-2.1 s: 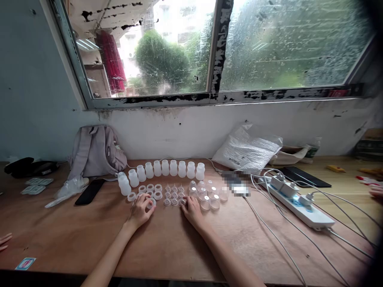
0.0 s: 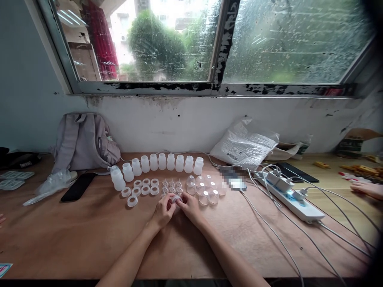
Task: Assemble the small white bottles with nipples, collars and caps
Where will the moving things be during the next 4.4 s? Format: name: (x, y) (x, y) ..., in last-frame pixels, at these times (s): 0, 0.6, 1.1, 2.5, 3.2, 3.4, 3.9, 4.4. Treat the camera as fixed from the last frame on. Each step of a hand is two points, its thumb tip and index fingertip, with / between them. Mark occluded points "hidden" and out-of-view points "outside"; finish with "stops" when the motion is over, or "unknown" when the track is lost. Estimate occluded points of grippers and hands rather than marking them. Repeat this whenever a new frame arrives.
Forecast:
white plastic bottle: (128, 172) (128, 172) (128, 172) (134, 177) (169, 197) (169, 197) (168, 201) (169, 205)
clear silicone nipple: (176, 199) (177, 201) (176, 200) (180, 197) (182, 192) (182, 192) (184, 194) (183, 198)
left hand: (175, 204)/(177, 199) (175, 205)/(178, 200) (170, 197)/(172, 193) (136, 173)/(135, 172) (174, 205)/(167, 186) (174, 204)/(170, 188) (172, 207)/(171, 192) (172, 212)/(173, 195)
right hand: (178, 199)/(182, 203) (179, 202)/(183, 206) (180, 196)/(178, 198) (181, 194)/(182, 198) (185, 190)/(184, 193) (186, 191)/(185, 192) (187, 191)/(186, 193) (185, 191)/(192, 203)

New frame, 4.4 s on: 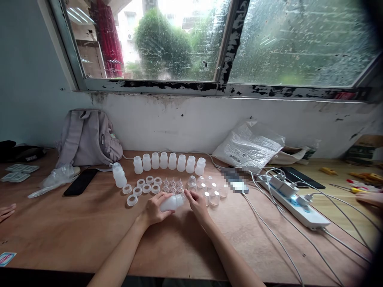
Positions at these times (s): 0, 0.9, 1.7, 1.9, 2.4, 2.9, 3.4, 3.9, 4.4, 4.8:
white screw collar: (179, 200) (179, 198) (178, 196) (179, 196) (175, 190) (175, 191) (179, 197) (179, 198) (183, 207) (183, 210)
clear silicone nipple: (184, 198) (182, 194) (182, 192) (183, 191) (180, 186) (180, 188) (184, 194) (184, 195) (189, 206) (189, 209)
clear dome cap: hidden hidden hidden hidden (192, 191) (189, 187) (185, 193) (184, 195) (191, 206) (191, 209)
left hand: (172, 211)/(174, 194) (175, 204)/(176, 197) (175, 203)/(177, 208) (178, 207)/(177, 206) (174, 202)/(171, 193) (173, 203)/(170, 191) (176, 209)/(174, 195) (176, 209)/(175, 196) (178, 220)/(179, 202) (177, 220)/(178, 204)
right hand: (186, 191)/(193, 203) (181, 196)/(180, 194) (183, 197)/(177, 189) (182, 198)/(178, 189) (193, 193)/(192, 180) (195, 187)/(195, 183) (188, 189)/(188, 189) (188, 190)/(188, 191) (195, 186)/(187, 196) (189, 188)/(182, 202)

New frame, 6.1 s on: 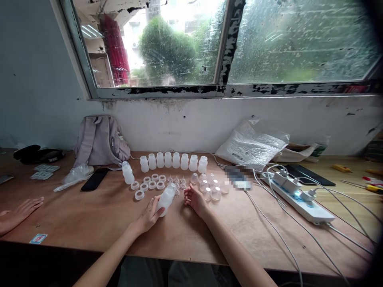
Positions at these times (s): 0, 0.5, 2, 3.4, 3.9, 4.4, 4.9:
white plastic bottle: (165, 201) (160, 202) (137, 169) stops
white screw collar: (171, 191) (159, 190) (136, 161) stops
clear silicone nipple: (173, 186) (158, 185) hidden hidden hidden hidden hidden
clear dome cap: (172, 187) (158, 185) (135, 158) stops
white screw collar: (160, 186) (160, 186) (160, 186) (160, 185) (176, 186) (177, 186) (177, 190)
left hand: (163, 208)/(164, 197) (160, 192)/(155, 177) (140, 161)/(134, 153) (164, 185)/(163, 185) (179, 189)/(177, 179) (179, 190)/(178, 181) (181, 195)/(179, 184)
right hand: (189, 184)/(186, 191) (190, 185)/(187, 191) (189, 185)/(186, 191) (178, 191)/(178, 190) (182, 186)/(185, 184) stops

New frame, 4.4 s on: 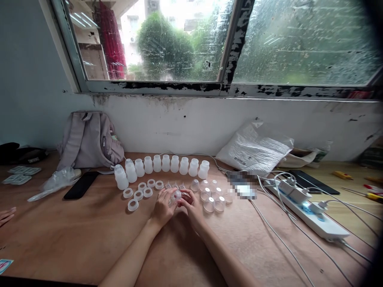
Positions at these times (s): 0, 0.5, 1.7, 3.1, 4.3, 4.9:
left hand: (179, 201)/(178, 190) (182, 207)/(179, 194) (175, 201)/(177, 196) (175, 200)/(178, 197) (176, 196)/(176, 192) (145, 168)/(142, 166)
right hand: (180, 199)/(182, 192) (182, 198)/(183, 195) (179, 199)/(179, 197) (179, 199)/(182, 200) (184, 193)/(184, 198) (184, 194)/(183, 197)

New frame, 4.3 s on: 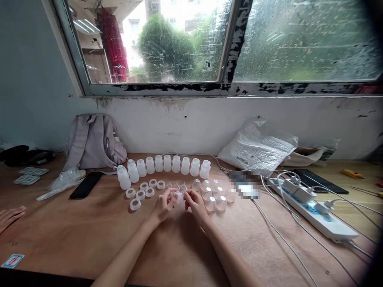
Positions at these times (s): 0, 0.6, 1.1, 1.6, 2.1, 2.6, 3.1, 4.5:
white plastic bottle: (142, 168) (142, 168) (152, 190) (154, 193) (164, 201) (164, 203) (164, 206) (168, 206)
left hand: (176, 195)/(177, 192) (146, 168)/(144, 167) (150, 182)/(151, 179) (162, 195)/(152, 183) (168, 207)/(168, 193) (167, 209)/(167, 195) (169, 213)/(170, 198) (175, 210)/(173, 198)
right hand: (185, 193)/(184, 197) (185, 194)/(184, 197) (184, 193)/(183, 195) (186, 192)/(184, 192) (183, 195)/(182, 193) (182, 195)/(181, 196) (182, 194)/(188, 205) (177, 199)/(176, 199)

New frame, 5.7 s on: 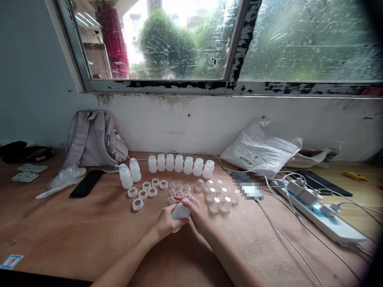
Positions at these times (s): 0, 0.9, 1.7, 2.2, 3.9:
white plastic bottle: (180, 212) (177, 208) (178, 209) (178, 213) (187, 211)
clear silicone nipple: (191, 199) (190, 200) (193, 201) (195, 210) (187, 193)
clear dome cap: (214, 205) (214, 204) (194, 202) (196, 211) (187, 193)
left hand: (188, 220)/(186, 210) (182, 217)/(179, 199) (183, 218)/(181, 201) (184, 224)/(184, 204) (194, 221)/(184, 206)
right hand: (183, 200)/(183, 200) (216, 202)/(216, 198) (196, 199)/(198, 202) (193, 190)/(186, 201) (193, 198)/(187, 203)

